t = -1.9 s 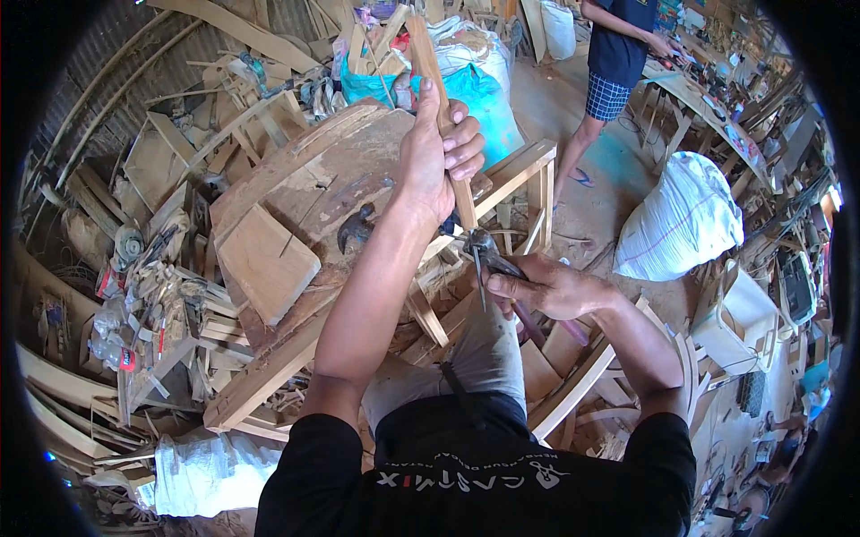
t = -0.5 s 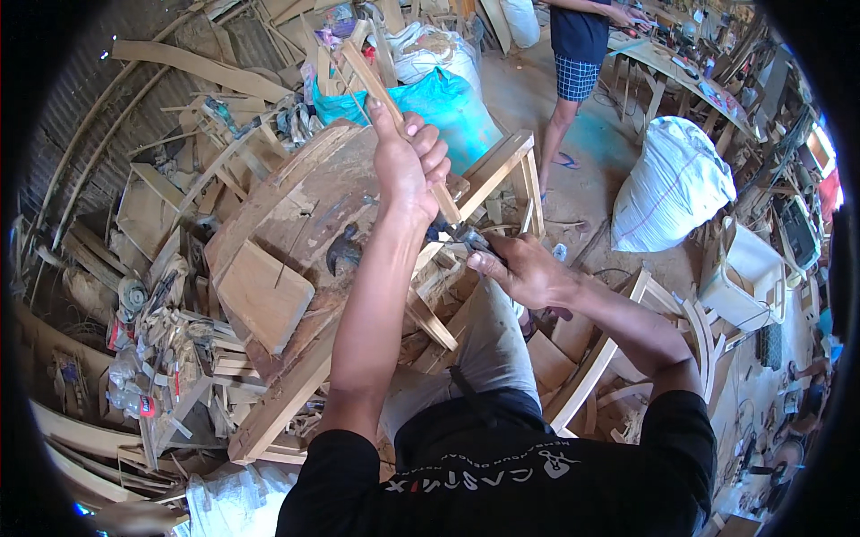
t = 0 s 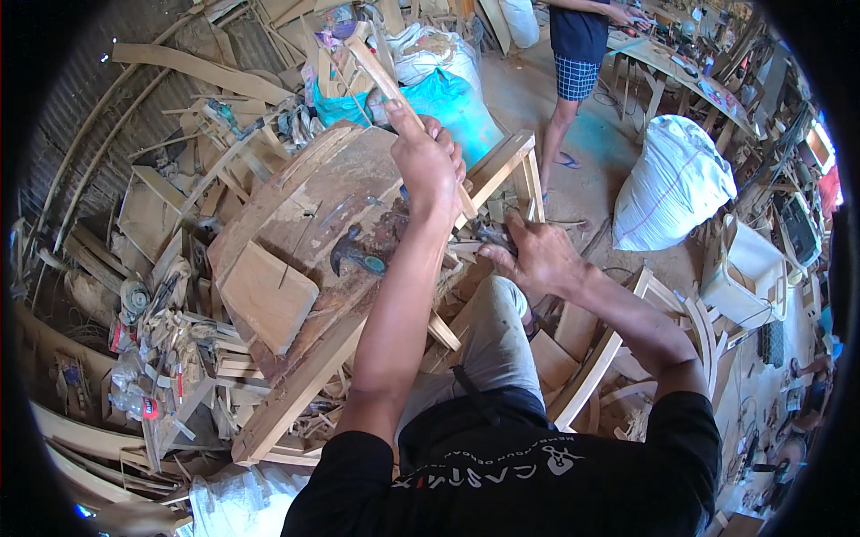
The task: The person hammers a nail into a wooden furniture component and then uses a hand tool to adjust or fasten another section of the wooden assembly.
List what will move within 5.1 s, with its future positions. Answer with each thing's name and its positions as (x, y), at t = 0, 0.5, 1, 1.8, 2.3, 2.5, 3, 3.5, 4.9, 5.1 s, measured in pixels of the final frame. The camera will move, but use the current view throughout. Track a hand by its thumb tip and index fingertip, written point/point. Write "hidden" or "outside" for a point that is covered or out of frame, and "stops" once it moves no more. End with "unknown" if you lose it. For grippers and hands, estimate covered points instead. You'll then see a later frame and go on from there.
wooden stick: (411, 126) (425, 130) (424, 141) (427, 127) (438, 110) (445, 111) (441, 108) (372, 68) (531, 22) hidden
red-handled pliers: (512, 255) (503, 261) (505, 264) (516, 245) (512, 252) (517, 239) (511, 240) (521, 275) (581, 253) (572, 228)
narrow pointed metal blade: (464, 242) (460, 241) (456, 237) (478, 230) (497, 258) (478, 235) (492, 247) (496, 239) (584, 207) (578, 180)
left hand: (385, 103)/(432, 136) (395, 102)/(425, 126) (400, 114)/(430, 144) (417, 102)/(447, 134) (410, 79)/(445, 111) (432, 83)/(461, 118) (422, 77)/(445, 106) (358, 42)/(372, 48) (529, 39)/(529, 43) (564, 139)/(555, 151)
right hand: (486, 249)/(516, 232) (486, 255)/(503, 277) (480, 259)/(503, 272) (493, 240)/(524, 224) (488, 244)/(507, 263) (494, 238)/(523, 230) (485, 235)/(509, 248) (509, 277)/(530, 268) (578, 241)/(565, 268) (571, 215)/(558, 247)

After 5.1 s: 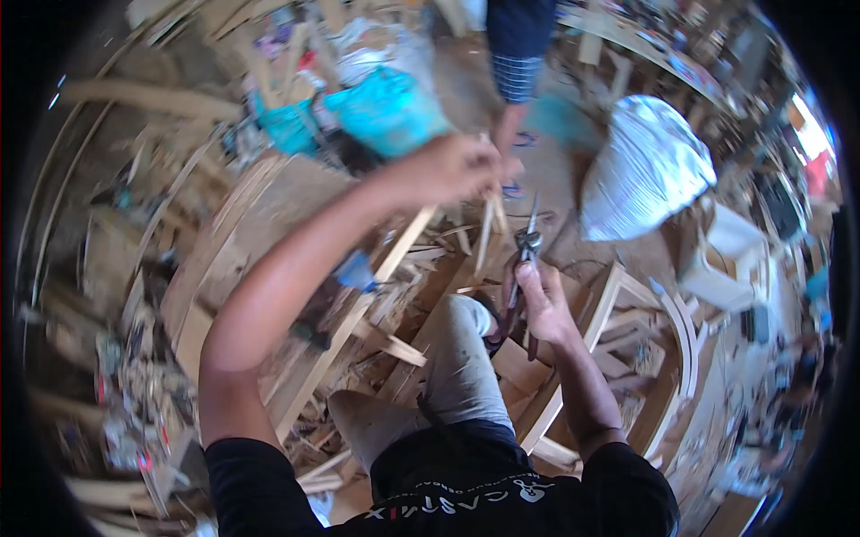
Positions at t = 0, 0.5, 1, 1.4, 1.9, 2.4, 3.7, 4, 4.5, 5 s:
red-handled pliers: (525, 275) (457, 294) (575, 133) (613, 76) (609, 39) hidden hidden hidden hidden hidden
claw hammer with teal grip: (309, 334) (309, 334) (309, 334) (309, 334) (309, 334) (309, 334) (304, 331) (281, 323) (303, 327) (303, 327)
long thin metal rod: (233, 313) (233, 313) (233, 313) (233, 313) (233, 313) (233, 313) (233, 313) (211, 305) (324, 309) (355, 275)
short metal punch: (255, 289) (255, 289) (255, 289) (255, 289) (255, 289) (233, 273) (200, 306) (206, 303) (215, 298) (225, 294)
narrow pointed metal blade: (533, 215) (304, 257) hidden hidden hidden hidden hidden hidden hidden hidden
left hand: (511, 171)/(504, 181) (256, 224)/(275, 220) (141, 463)/(136, 456) (154, 440)/(147, 432) (160, 424)/(150, 422) (253, 284)/(249, 276) (217, 293)/(210, 289) (233, 320)/(227, 315) (284, 331)/(290, 331) (331, 300)/(326, 283)
right hand: (523, 264)/(510, 293) (427, 272)/(420, 278) (618, 82)/(623, 79) (601, 70)/(618, 72) (611, 29)/(631, 28) (555, 63)/(566, 55) (333, 332)/(333, 309) (314, 320)/(307, 297) (394, 251)/(378, 241) (422, 236)/(409, 235)

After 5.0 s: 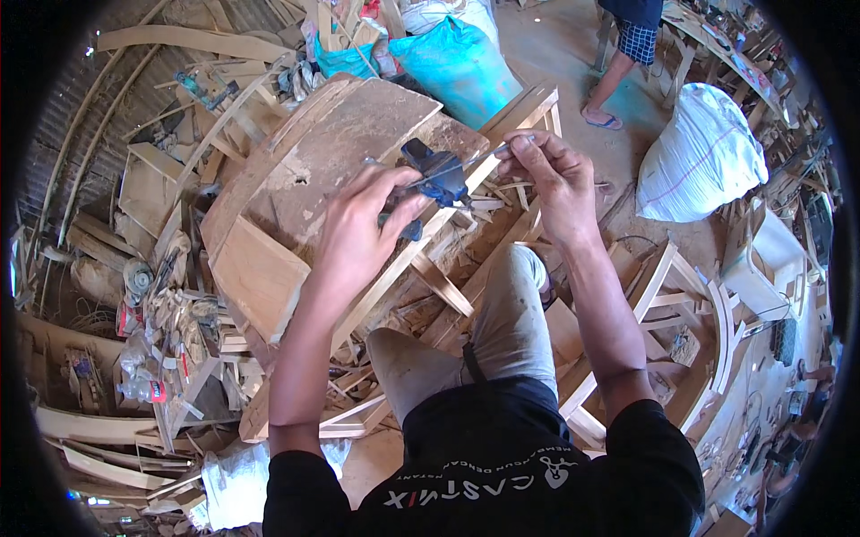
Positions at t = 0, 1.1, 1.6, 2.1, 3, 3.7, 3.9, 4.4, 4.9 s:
claw hammer with teal grip: (400, 226) (400, 226) (400, 226) (400, 226) (400, 226) (400, 226) (400, 226) (369, 231) (528, 300)
long thin metal rod: (450, 168) (435, 180) (437, 169) (433, 167) (443, 161) (403, 190) stops
short metal punch: (274, 212) (274, 212) (274, 212) (274, 212) (274, 212) (274, 212) (274, 212) (257, 215) (410, 131)
left hand: (414, 200)/(410, 180) (416, 187)/(426, 169) (414, 192)/(429, 168) (413, 191)/(431, 168) (423, 187)/(432, 164) (455, 220)/(456, 214) (412, 238)/(412, 234) (263, 199)/(252, 199) (410, 121)/(420, 108)
right hand: (521, 141)/(504, 142) (461, 214)/(470, 203) (463, 211)/(474, 205) (466, 213)/(474, 198) (466, 204)/(471, 215) (475, 194)/(483, 194) (462, 229)/(467, 214) (381, 266)/(397, 243) (543, 325)/(519, 317)

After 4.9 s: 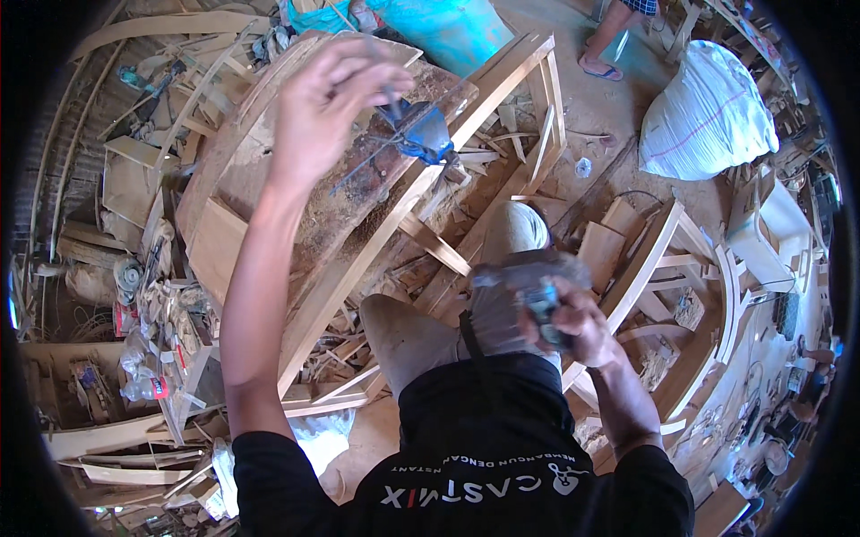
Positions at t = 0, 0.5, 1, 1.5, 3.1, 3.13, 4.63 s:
claw hammer with teal grip: (535, 295) (634, 224) (612, 134) (542, 85) (602, 183) (602, 182) (547, 168)
short metal punch: (380, 78) (427, 68) (443, 81) (447, 88) (421, 79) (422, 77) (321, 85)
left hand: (380, 66)/(394, 51) (430, 80)/(447, 69) (438, 93)/(456, 85) (436, 103)/(446, 96) (421, 95)/(434, 85) (421, 94)/(435, 86) (329, 102)/(331, 85)
right hand: (550, 306)/(522, 293) (624, 231)/(621, 207) (598, 162)/(621, 123) (542, 110)/(555, 86) (593, 199)/(594, 201) (592, 198)/(594, 200) (543, 189)/(533, 185)

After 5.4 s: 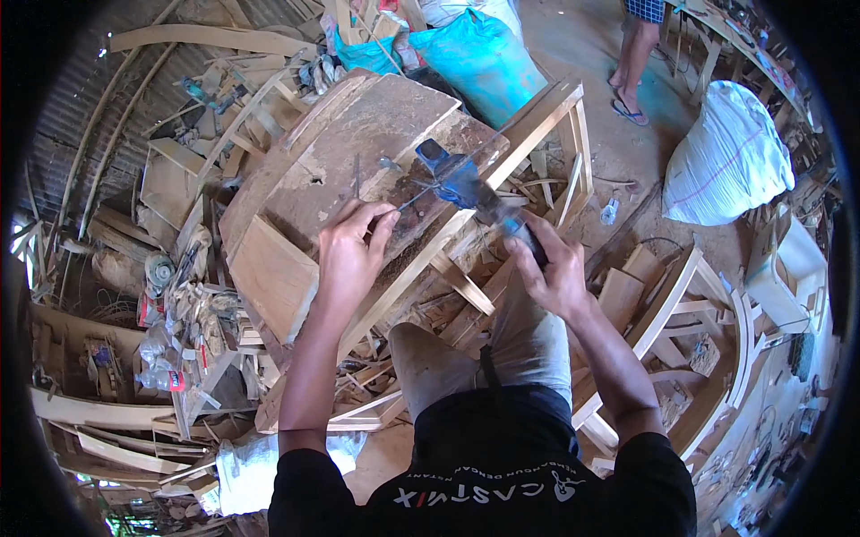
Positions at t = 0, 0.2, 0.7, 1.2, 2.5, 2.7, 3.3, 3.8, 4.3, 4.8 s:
claw hammer with teal grip: (504, 219) (463, 249) (417, 244) (417, 244) (417, 244) (417, 244) (417, 244) (417, 244) (417, 244) (388, 246)
long thin metal rod: (427, 189) (408, 179) (439, 172) (444, 174) (448, 171) (447, 171) (446, 171) (433, 183) stops
left hand: (390, 214)/(387, 208) (373, 209)/(374, 203) (428, 185)/(432, 170) (426, 191)/(439, 168) (418, 198)/(435, 174) (416, 198)/(434, 175) (415, 199)/(435, 176) (460, 252)/(455, 222) (467, 229)/(466, 230) (318, 186)/(319, 184)
right hand: (510, 245)/(517, 214) (479, 267)/(481, 229) (456, 258)/(466, 250) (472, 213)/(480, 210) (478, 219)/(491, 199) (479, 216)/(493, 205) (476, 211)/(489, 209) (477, 203)/(481, 221) (487, 201)/(498, 209) (418, 278)/(415, 243)

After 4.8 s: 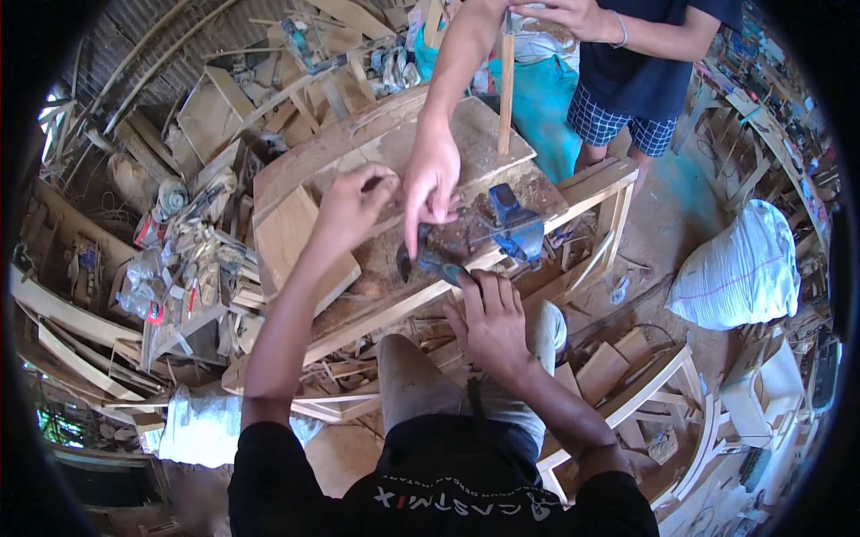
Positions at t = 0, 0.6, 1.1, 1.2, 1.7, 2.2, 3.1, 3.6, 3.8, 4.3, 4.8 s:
claw hammer with teal grip: (433, 264) (450, 236) hidden hidden hidden hidden hidden hidden hidden hidden hidden
short metal punch: (424, 189) (418, 189) (380, 190) (384, 192) (374, 193) (372, 192) (377, 192) (374, 192) (358, 185) (372, 182) (372, 186)
left hand: (392, 186)/(391, 183) (426, 185)/(424, 179) (372, 194)/(376, 191) (375, 206)/(379, 199) (373, 206)/(374, 203) (372, 205)/(372, 202) (375, 205)/(375, 205) (375, 204)/(375, 202) (359, 182)/(363, 175) (374, 189)/(377, 182) (374, 189)/(377, 183)
right hand: (455, 306)/(465, 274) (504, 336)/(507, 323) (520, 355)/(523, 349) (513, 356)/(515, 351) (511, 350)/(514, 346) (511, 350)/(513, 347) (510, 351)/(511, 349) (511, 351)/(513, 349) (516, 355)/(516, 352) (560, 305)/(556, 306) (562, 160)/(553, 165)

